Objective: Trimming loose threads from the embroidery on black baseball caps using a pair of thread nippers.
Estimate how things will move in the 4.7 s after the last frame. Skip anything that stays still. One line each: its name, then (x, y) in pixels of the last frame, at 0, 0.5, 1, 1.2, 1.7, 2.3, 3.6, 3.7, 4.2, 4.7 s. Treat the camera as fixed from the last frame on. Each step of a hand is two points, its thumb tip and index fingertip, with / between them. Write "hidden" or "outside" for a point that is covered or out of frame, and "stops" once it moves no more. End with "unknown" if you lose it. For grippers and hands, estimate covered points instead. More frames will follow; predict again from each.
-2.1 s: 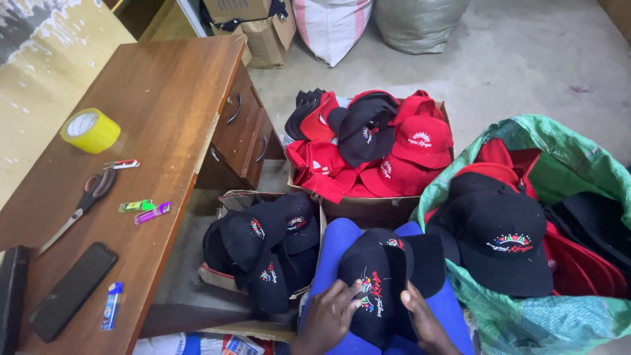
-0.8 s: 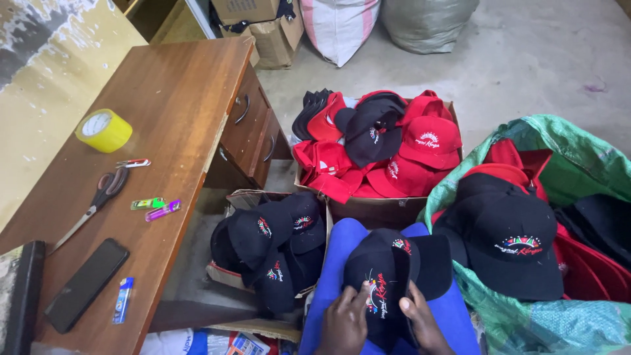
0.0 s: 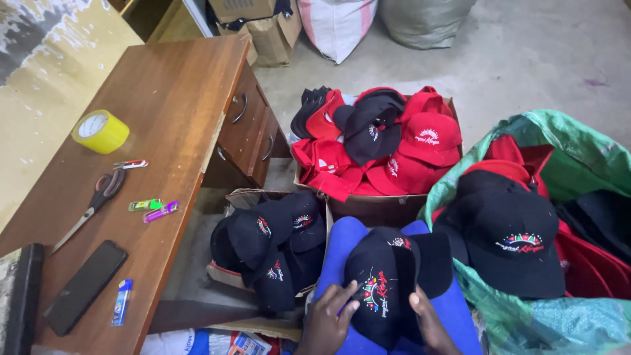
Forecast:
small purple thread nippers: (352, 298) (353, 293) (351, 286) (361, 280) (357, 277) (362, 277) (371, 310) (372, 304) (371, 306) (376, 304)
left hand: (354, 304)/(356, 285) (356, 300)/(358, 283) (355, 297)/(356, 276) (357, 290)/(362, 277) (356, 287)/(364, 283) (359, 281)/(366, 273) (368, 317)/(372, 300) (369, 318)/(370, 300) (370, 316)/(369, 298) (370, 312)/(377, 299)
right hand: (409, 302)/(398, 279) (413, 300)/(401, 277) (410, 300)/(397, 275) (408, 303)/(396, 279) (407, 303)/(393, 280) (406, 300)/(390, 287) (406, 289)/(390, 278) (405, 287)/(386, 276) (402, 287)/(383, 275) (403, 288)/(385, 283)

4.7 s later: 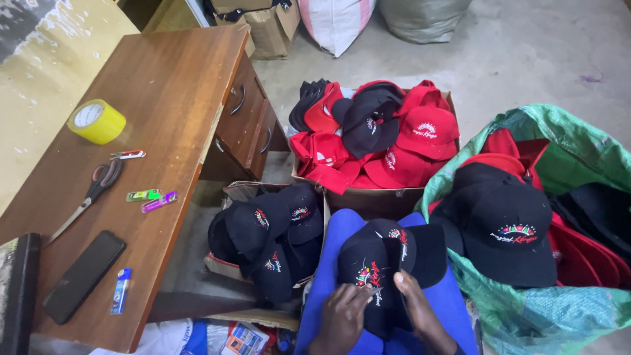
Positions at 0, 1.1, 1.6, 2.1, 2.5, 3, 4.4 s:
black embroidered baseball cap: (371, 274) (372, 274) (376, 273) (379, 271) (382, 270) (381, 269) (384, 263)
small purple thread nippers: (371, 294) (369, 309) (370, 290) (373, 289) (373, 291) (373, 289) (375, 279)
left hand: (365, 301)/(372, 289) (372, 314)/(370, 296) (373, 301)/(369, 282) (375, 300)/(372, 281) (375, 302)/(373, 282) (374, 297)/(373, 281) (376, 292)/(374, 270)

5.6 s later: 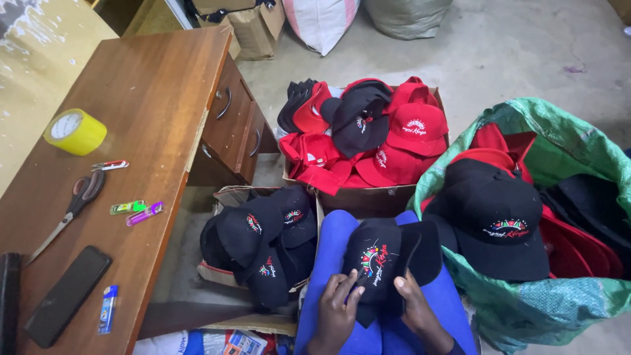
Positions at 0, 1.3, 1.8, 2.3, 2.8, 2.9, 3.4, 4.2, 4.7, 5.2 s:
small purple thread nippers: (356, 283) (358, 280) (358, 279) (356, 274) (358, 271) (357, 272) (362, 273) (357, 270) (358, 268) (344, 262)
left hand: (362, 291)/(359, 272) (354, 286)/(365, 273) (356, 287)/(367, 276) (360, 281)/(367, 276) (360, 282)/(368, 272) (360, 283)/(369, 272) (360, 282)/(370, 275) (360, 280)/(368, 272) (362, 279)/(370, 267) (344, 279)/(356, 279)
right hand: (397, 280)/(383, 258) (403, 272)/(386, 255) (404, 272)/(385, 258) (405, 272)/(385, 258) (404, 272)/(386, 256) (405, 272)/(386, 254) (403, 273)/(387, 257) (401, 272)/(387, 256) (408, 260)/(390, 259) (401, 303)/(394, 266)

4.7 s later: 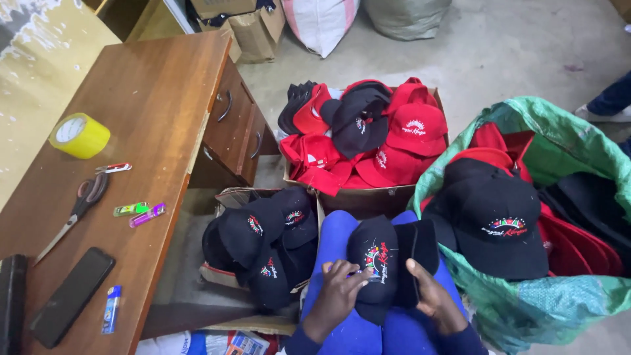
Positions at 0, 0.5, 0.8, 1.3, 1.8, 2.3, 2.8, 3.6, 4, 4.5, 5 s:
small purple thread nippers: (360, 274) (346, 268) (364, 302) (358, 295) (353, 288) (347, 280) (334, 298) (367, 283) stops
left hand: (364, 286)/(372, 273) (346, 285)/(358, 286) (352, 275)/(350, 253) (348, 264)/(359, 250) (319, 259)/(321, 245) (364, 280)/(360, 282) (346, 297)/(360, 292) (363, 297)/(365, 270) stops
right hand: (410, 266)/(392, 266) (403, 310)/(396, 273) (402, 293)/(388, 270) (399, 288)/(391, 266) (402, 302)/(390, 276) (394, 318)/(396, 271) (406, 307)/(394, 275) (402, 305)/(395, 266) (399, 306)/(393, 269) stops

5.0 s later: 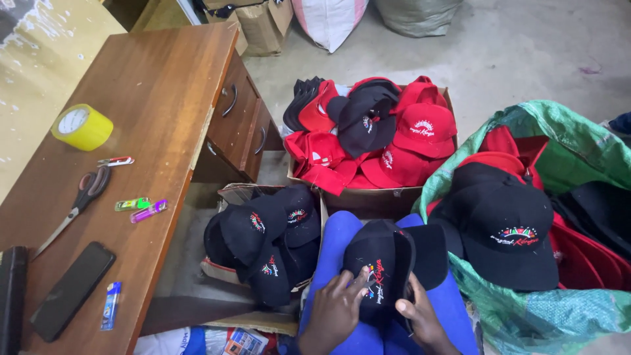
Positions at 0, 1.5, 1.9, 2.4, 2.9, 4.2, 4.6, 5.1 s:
right hand: (397, 304)/(391, 264) (412, 290)/(402, 263) unknown

